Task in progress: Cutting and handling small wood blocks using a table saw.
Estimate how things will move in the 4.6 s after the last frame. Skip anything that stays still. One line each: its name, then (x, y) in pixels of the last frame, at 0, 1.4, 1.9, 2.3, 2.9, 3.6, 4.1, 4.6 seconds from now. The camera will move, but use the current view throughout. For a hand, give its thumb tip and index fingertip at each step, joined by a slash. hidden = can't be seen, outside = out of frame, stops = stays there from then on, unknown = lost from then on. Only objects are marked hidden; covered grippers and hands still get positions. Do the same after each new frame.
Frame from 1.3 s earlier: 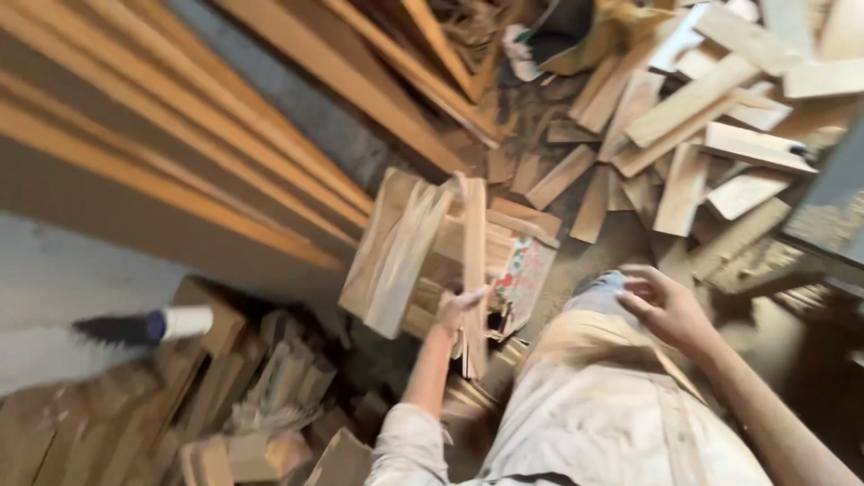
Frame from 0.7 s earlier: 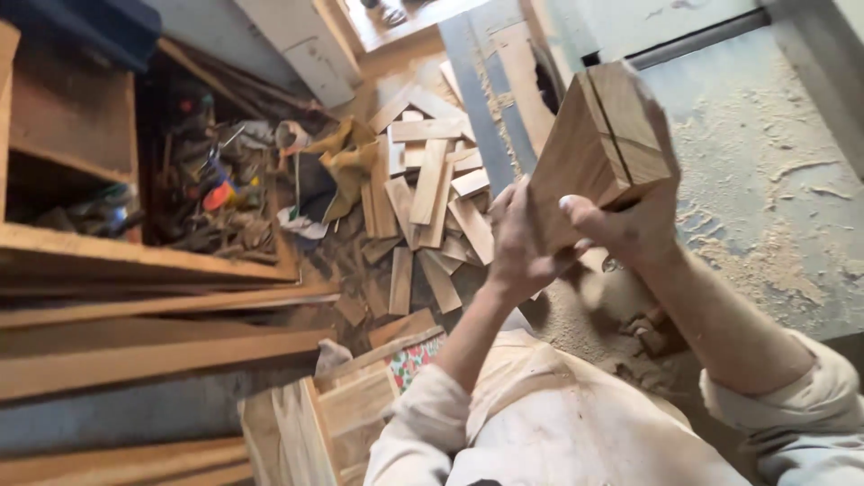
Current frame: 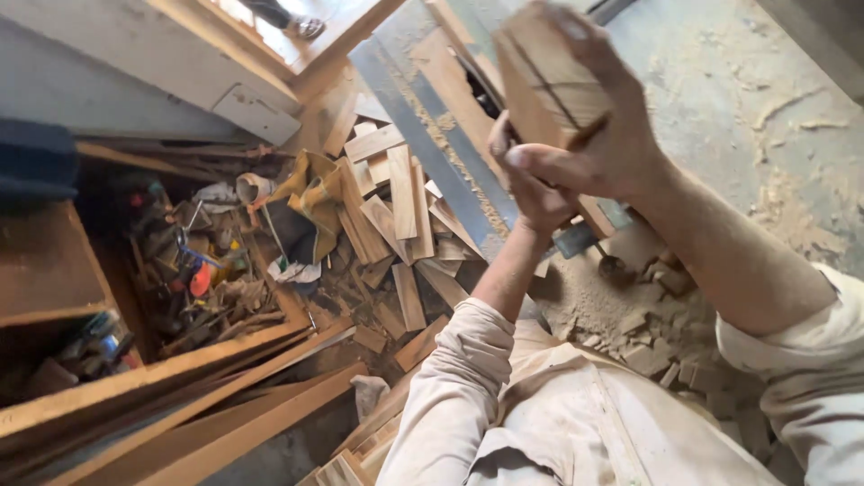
grooved wood block: (547, 94) (499, 59) (487, 42) (472, 25) outside outside (521, 158) (525, 100)
left hand: (578, 159)/(512, 114) (538, 145)/(490, 95) (527, 132)/(491, 84) (518, 119)/(483, 71) (499, 79)/(459, 36) outside (519, 183)/(549, 190) (573, 188)/(489, 135)
right hand: (520, 146)/(546, 18) (500, 79)/(490, 1) (485, 64)/outside (474, 49)/outside (450, 9)/outside outside (474, 105)/(451, 39) (537, 161)/(528, 73)

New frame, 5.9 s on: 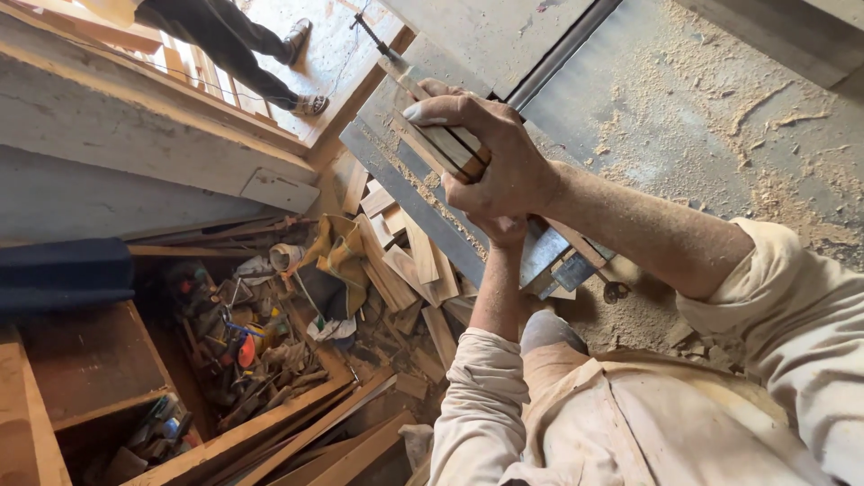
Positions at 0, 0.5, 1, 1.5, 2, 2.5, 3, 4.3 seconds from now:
grooved wood block: (456, 146) (441, 139) (427, 127) (420, 118) (413, 108) (396, 86) (352, 15) (429, 304)
left hand: (520, 193)/(472, 164) (510, 191)/(464, 165) (479, 209)/(442, 187) (493, 164)/(443, 139) (483, 154)/(433, 127) (458, 135)/(413, 110) (423, 70)/(351, 54) outside
right hand: (455, 168)/(422, 110) (437, 161)/(406, 104) (426, 147)/(390, 91) (419, 140)/(384, 83) (409, 130)/(377, 75) (387, 110)/(354, 54) (333, 42)/outside (466, 320)/(464, 303)

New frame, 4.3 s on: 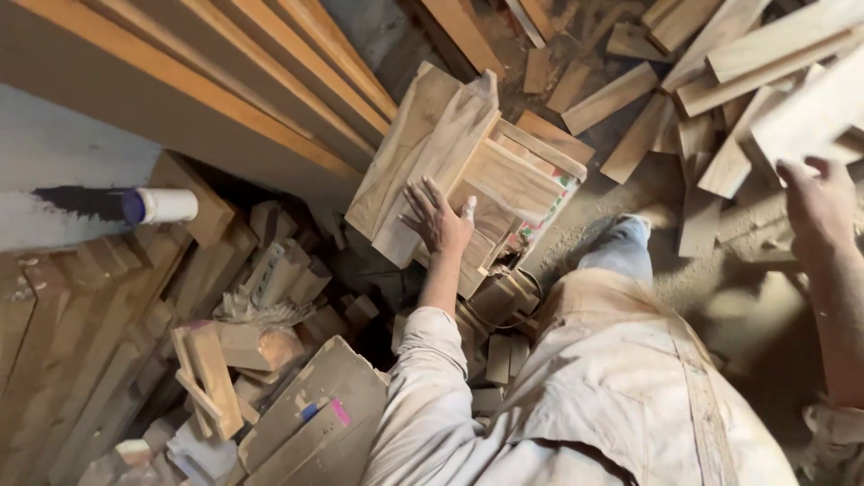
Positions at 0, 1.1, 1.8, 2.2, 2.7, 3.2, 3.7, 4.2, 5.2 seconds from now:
grooved wood block: (814, 111) hidden hidden hidden outside stops
grooved wood block: (439, 165) (850, 264) hidden hidden outside outside outside outside outside
left hand: (475, 200)/(424, 175) (713, 216)/(732, 249) outside (828, 365)/(853, 321) outside outside outside outside outside
right hand: (778, 173)/(795, 164) outside (840, 317)/(828, 310) unknown

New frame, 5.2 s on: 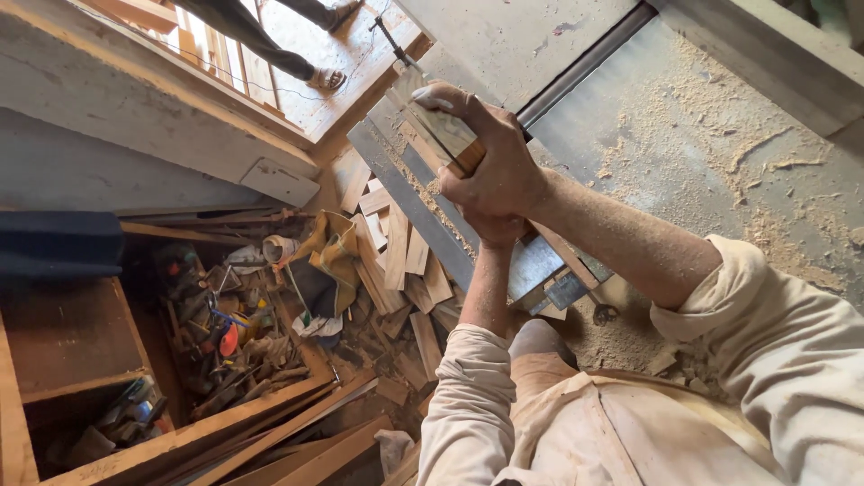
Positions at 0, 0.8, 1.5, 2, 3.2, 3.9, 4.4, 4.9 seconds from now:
grooved wood block: (450, 135) (430, 115) (426, 95) (408, 67) (492, 188) (490, 168) (478, 167) (453, 147)
left hand: (530, 183)/(485, 154) (511, 162)/(466, 131) (502, 144)/(445, 124) (485, 128)/(413, 109) (502, 232)/(545, 246) (491, 222)/(484, 184) (511, 203)/(501, 184) (498, 188)/(477, 173)
right hand: (447, 165)/(425, 93) (431, 141)/(406, 69) (419, 121)/(398, 53) (401, 95)/(377, 23) (453, 212)/(420, 126) (489, 211)/(460, 151) (477, 196)/(455, 132) (459, 174)/(434, 111)

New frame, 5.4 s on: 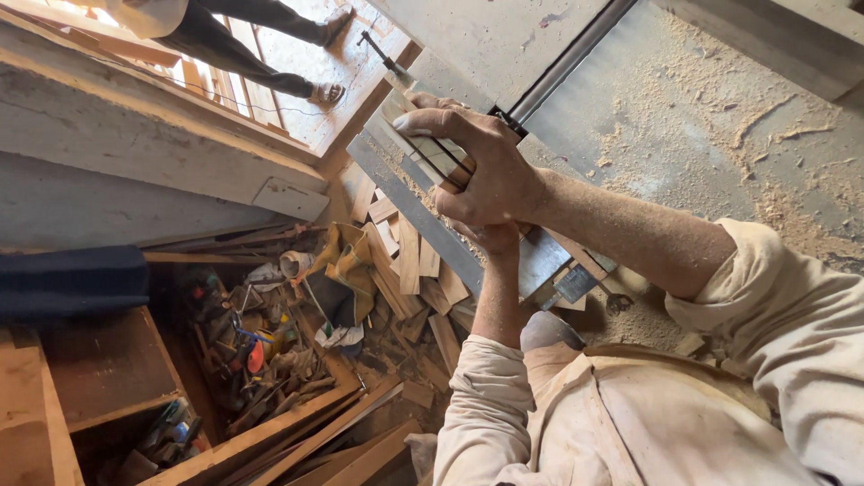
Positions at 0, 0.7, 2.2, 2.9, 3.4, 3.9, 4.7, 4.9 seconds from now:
grooved wood block: (435, 151) (423, 136) (403, 104) (337, 22) (368, 254) (528, 386) hidden hidden
grooved wood block: hidden hidden hidden hidden outside outside (411, 442) (451, 352)
left hand: (486, 189)/(469, 173) (479, 170)/(455, 161) (434, 163)/(430, 136) (359, 75)/(350, 55) (414, 304)/(355, 287) (438, 483)/outside (461, 484)/(423, 435) (528, 405)/(445, 343)
right hand: (440, 178)/(409, 120) (431, 162)/(397, 107) (403, 133)/(373, 79) (323, 43)/outside (390, 277)/(361, 232) (525, 376)/(530, 373) (421, 465)/(394, 376) (450, 399)/(440, 293)

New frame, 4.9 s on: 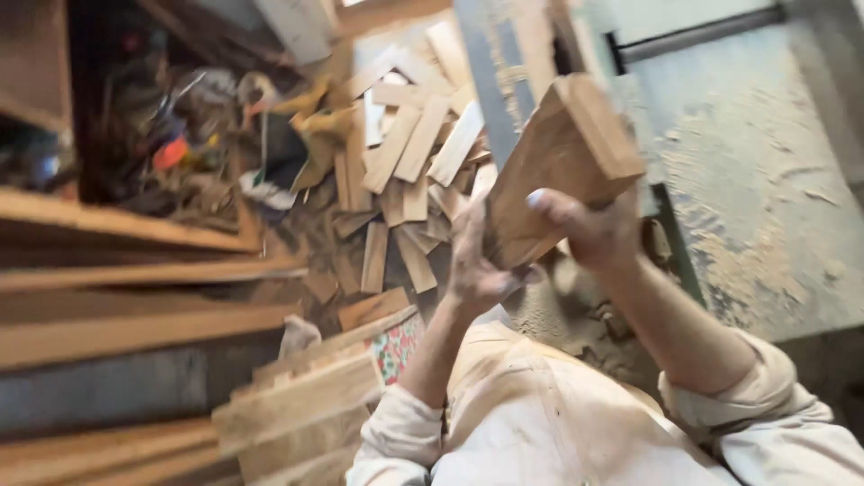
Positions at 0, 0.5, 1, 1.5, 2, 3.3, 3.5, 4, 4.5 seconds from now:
grooved wood block: (560, 169) (685, 66) (698, 14) (668, 3) outside outside outside outside outside
left hand: (545, 277)/(490, 193) (582, 128)/(583, 119) (618, 114)/(612, 85) (621, 101)/(593, 74) (609, 95)/(587, 67) (574, 66)/(564, 31) (571, 60)/(563, 28) (568, 31)/(566, 3) outside
right hand: (536, 208)/(574, 113) (663, 93)/outside (647, 57)/outside (646, 31)/outside (635, 11)/outside outside outside outside outside

